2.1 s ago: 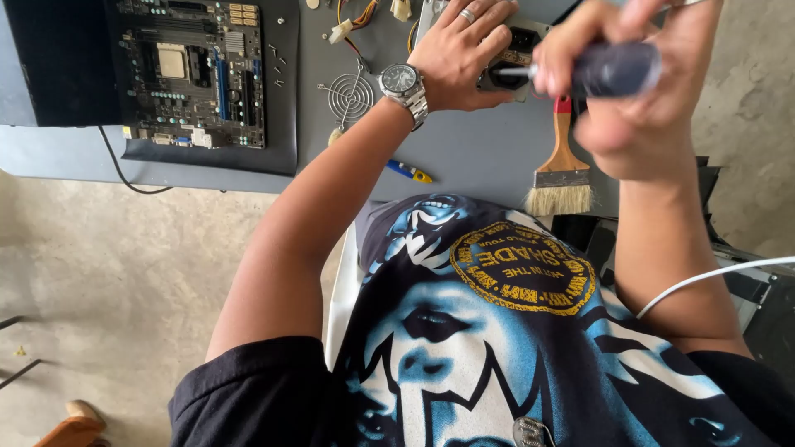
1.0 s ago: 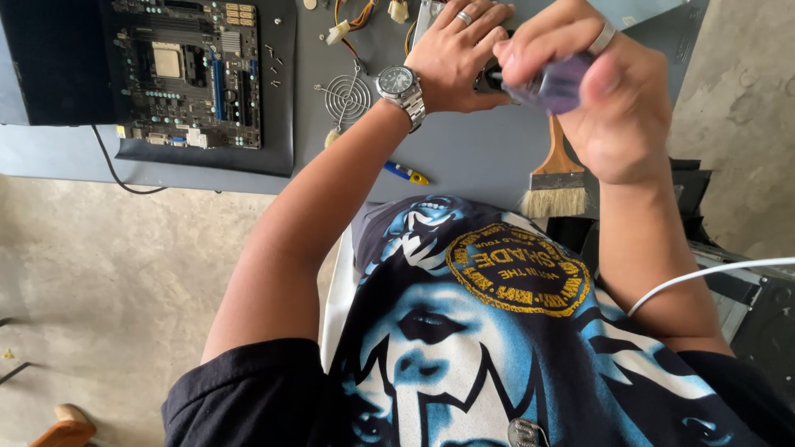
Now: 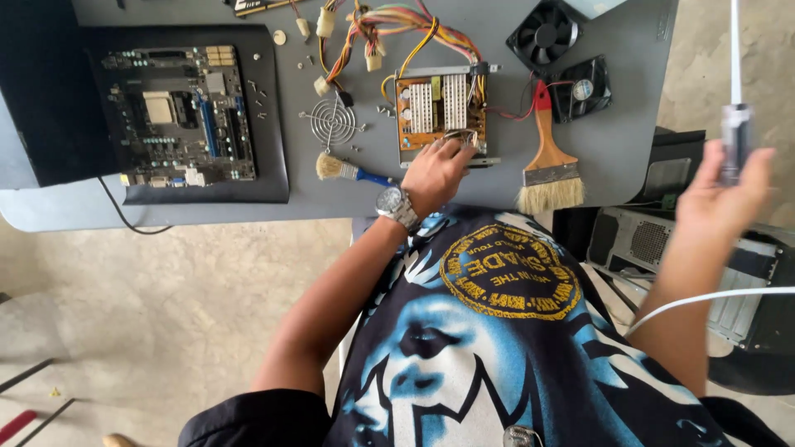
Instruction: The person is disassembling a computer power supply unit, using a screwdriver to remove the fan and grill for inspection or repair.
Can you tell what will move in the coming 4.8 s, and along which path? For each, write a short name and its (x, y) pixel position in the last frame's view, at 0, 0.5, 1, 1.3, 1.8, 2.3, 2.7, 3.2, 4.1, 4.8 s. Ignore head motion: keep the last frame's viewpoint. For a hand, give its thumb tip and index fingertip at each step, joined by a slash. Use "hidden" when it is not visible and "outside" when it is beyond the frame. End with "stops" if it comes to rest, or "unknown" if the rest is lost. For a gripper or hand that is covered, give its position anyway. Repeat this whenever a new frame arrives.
long screwdriver with clear dark handle: (737, 112) (597, 104) (573, 135) stops
open power supply unit with wires: (442, 113) (439, 114) (439, 114) (448, 105) (462, 97) (451, 95) (451, 95) (451, 95) (451, 95) (446, 103)
black cooling fan with round label: (580, 89) (580, 89) (569, 87) (571, 89) (578, 86) (569, 91) (482, 121) (452, 111) (450, 130) (445, 147)
left hand: (463, 168)/(472, 150) (386, 199)/(382, 174) (388, 178)/(374, 146) (434, 166)/(429, 158) (438, 160)/(429, 168) (392, 140)/(394, 124) (453, 121)/(450, 98) (433, 134)/(446, 98) (424, 127)/(427, 143) (422, 143)/(422, 135)
right hand: (769, 150)/(760, 147) (598, 157)/(612, 142) (561, 98)/(610, 79) (571, 101)/(632, 48) (543, 110)/(583, 78) (553, 109)/(578, 73) (484, 121)/(482, 81) (489, 120)/(478, 81) (478, 138)/(468, 106) (464, 143)/(474, 144)

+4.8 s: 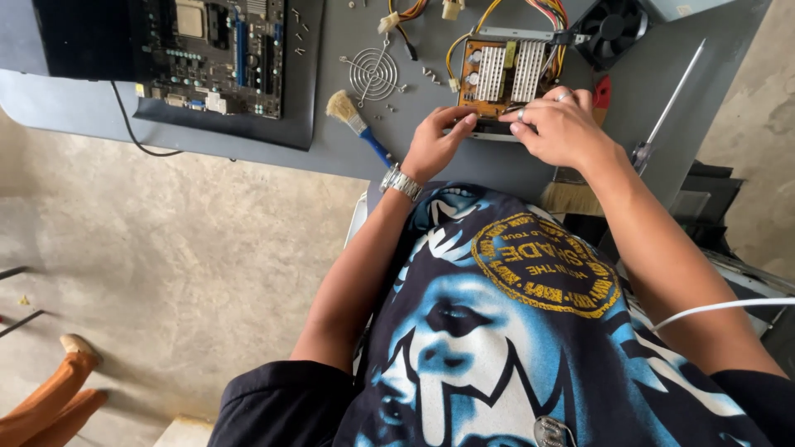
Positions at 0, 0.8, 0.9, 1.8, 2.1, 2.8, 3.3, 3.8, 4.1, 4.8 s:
long screwdriver with clear dark handle: (660, 120) (671, 134) (665, 141) (584, 197) (580, 198) (601, 261) (632, 319) (642, 301) (634, 293) (628, 279)
open power supply unit with wires: (509, 77) (518, 84) (518, 84) (518, 84) (518, 84) (515, 83) (532, 96) stops
black cooling fan with round label: (492, 125) (503, 128) (503, 128) (503, 128) (503, 128) (518, 129) (521, 117) stops
small silver screw: hidden hidden hidden (485, 139) (486, 140) (574, 160) (587, 136) (578, 112) (575, 109) hidden
left hand: (468, 117)/(469, 109) (411, 80)/(409, 82) (413, 80)/(415, 80) (474, 136)/(484, 127) (482, 140)/(490, 136) (491, 151)/(526, 111) (547, 105)/(540, 86) (551, 102)/(543, 74) (552, 100)/(544, 88) (550, 98)/(539, 90)
right hand: (510, 126)/(519, 130) (643, 157)/(667, 161) (639, 165)/(651, 171) (583, 224)/(586, 198) (581, 226)/(581, 203) (555, 278)/(559, 265) (546, 277)/(568, 260) (559, 250)/(588, 232) (560, 247)/(588, 228) (560, 240)/(589, 221)

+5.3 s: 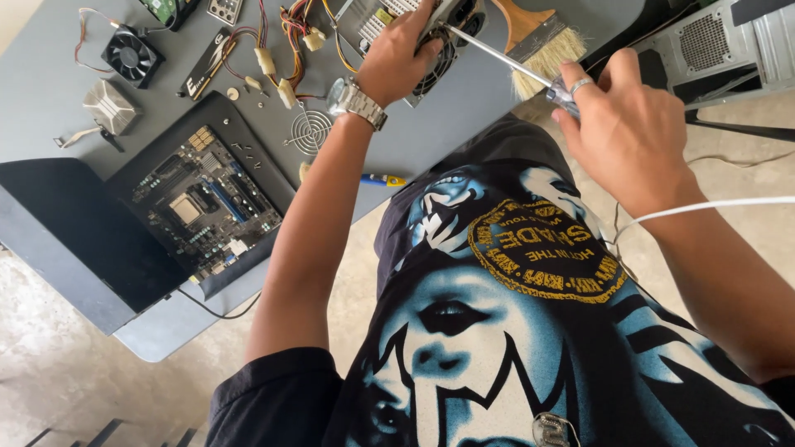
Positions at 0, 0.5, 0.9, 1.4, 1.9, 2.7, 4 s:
long screwdriver with clear dark handle: (528, 72) (549, 122) (536, 111) (539, 108) (524, 118) (522, 103) (540, 130)
open power supply unit with wires: (416, 31) (427, 45) (421, 57) (426, 57) (428, 51) (419, 38) (413, 37)
left hand: (437, 42)/outside (460, 63)/(453, 26) (464, 70)/(455, 36) (464, 71)/(456, 37) (460, 70)/(455, 42) (455, 53)/(445, 22) (353, 98)/(355, 100)
right hand: (562, 119)/(568, 69) (573, 129)/(570, 149) (560, 138)/(570, 139) (561, 133)/(571, 135) (551, 142)/(554, 149) (535, 145)/(551, 120) (547, 169)/(564, 152)

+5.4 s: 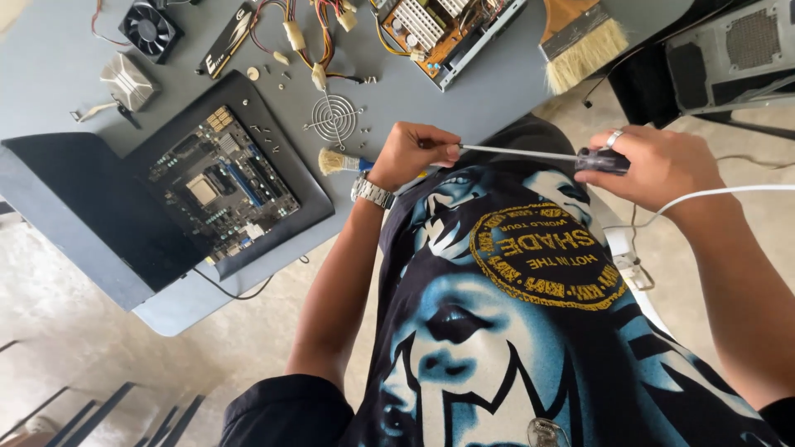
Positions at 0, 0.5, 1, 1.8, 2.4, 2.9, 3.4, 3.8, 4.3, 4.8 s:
long screwdriver with clear dark handle: (549, 155) (551, 136) (544, 132) (524, 117) (529, 111) (519, 108) (517, 102) (524, 104) (514, 98) (513, 105)
open power supply unit with wires: (445, 27) (445, 27) (449, 17) (427, 12) (416, 0) (416, 3) (412, 7) (409, 9) outside outside
black cooling fan with round label: hidden hidden (473, 23) (448, 7) outside outside (433, 4) (430, 6) outside outside
small silver screw: (460, 147) (483, 92) (483, 69) (453, 61) (456, 53) (444, 48) (442, 44) (447, 43) (434, 42) (439, 48)
left hand: (459, 152)/(460, 144) (461, 98)/(429, 56) (452, 49)/(437, 52) (431, 15)/outside (415, 6)/outside outside outside outside outside outside/(403, 38)
right hand: (580, 179)/(595, 154) (569, 174)/(581, 150) (560, 168)/(568, 148) (553, 153)/(567, 132) (554, 151)/(571, 128) (543, 145)/(559, 124) (540, 141)/(555, 118) (547, 140)/(561, 119) (538, 133)/(553, 112) (536, 148)/(555, 117)

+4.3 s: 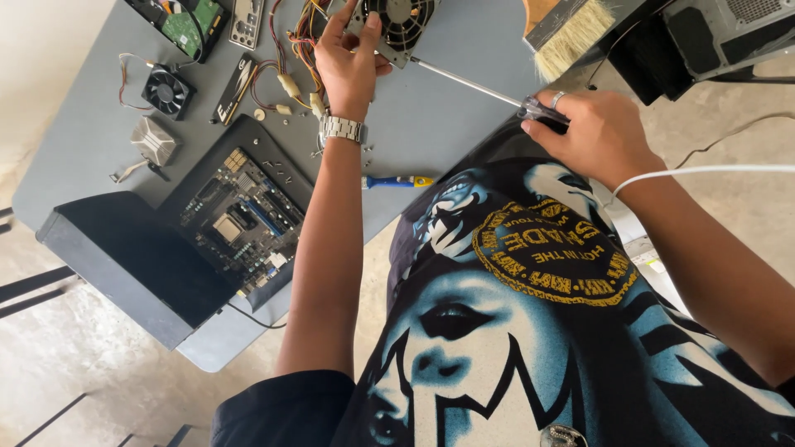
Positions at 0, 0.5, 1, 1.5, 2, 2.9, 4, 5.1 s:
long screwdriver with clear dark handle: (499, 96) (497, 102) (495, 100) (505, 96) (513, 118) (529, 121) (514, 123) (504, 123)
open power supply unit with wires: (388, 22) (391, 12) (387, 17) (391, 25) (395, 42) (409, 34) (405, 38) (412, 48)
black cooling fan with round label: (401, 14) (407, 14) (406, 17) (412, 18) (419, 35) (443, 41) (432, 42) hidden
left hand: (375, 20)/outside (375, 23)/(382, 60) (390, 36)/(390, 61) (396, 38)/(392, 75) (406, 49)/(402, 76) (434, 69)/(425, 80) (421, 65)/(409, 61) (424, 95)/(407, 69)
right hand: (529, 126)/(541, 102) (527, 139)/(541, 107) (529, 132)/(539, 96) (554, 119)/(558, 98) (543, 162)/(556, 126) (560, 129)/(561, 138) (540, 126)/(546, 136) (524, 127)/(531, 137)

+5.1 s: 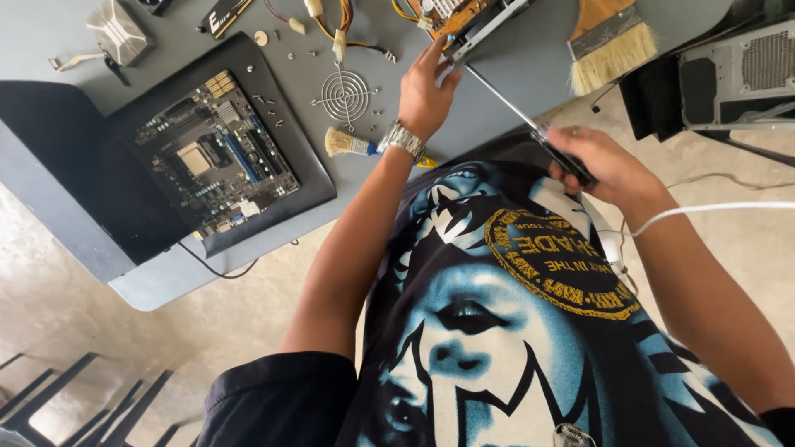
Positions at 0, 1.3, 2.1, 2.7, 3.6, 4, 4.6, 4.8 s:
long screwdriver with clear dark handle: (532, 125) (562, 149) (553, 148) (558, 155) (551, 162) (549, 139) (543, 130) (541, 132)
open power supply unit with wires: (470, 17) (475, 10) (475, 10) (475, 10) (475, 10) (475, 10) outside (471, 1)
small silver screw: hidden hidden (464, 99) (469, 118) (469, 118) (477, 76) (477, 61) (477, 63)
left hand: (454, 71)/(444, 37) (390, 65)/(389, 66) (455, 104)/(461, 95) (468, 113)/(469, 119) (467, 110)/(470, 109) (456, 84)/(437, 50) (466, 67)/(461, 16) (468, 65)/(465, 25)
right hand: (551, 135)/(553, 147) (592, 188)/(598, 166) (580, 185)/(588, 155) (585, 186)/(590, 156) (577, 193)/(578, 170) (572, 176)/(578, 152) (558, 172)/(572, 143) (560, 173)/(578, 155)

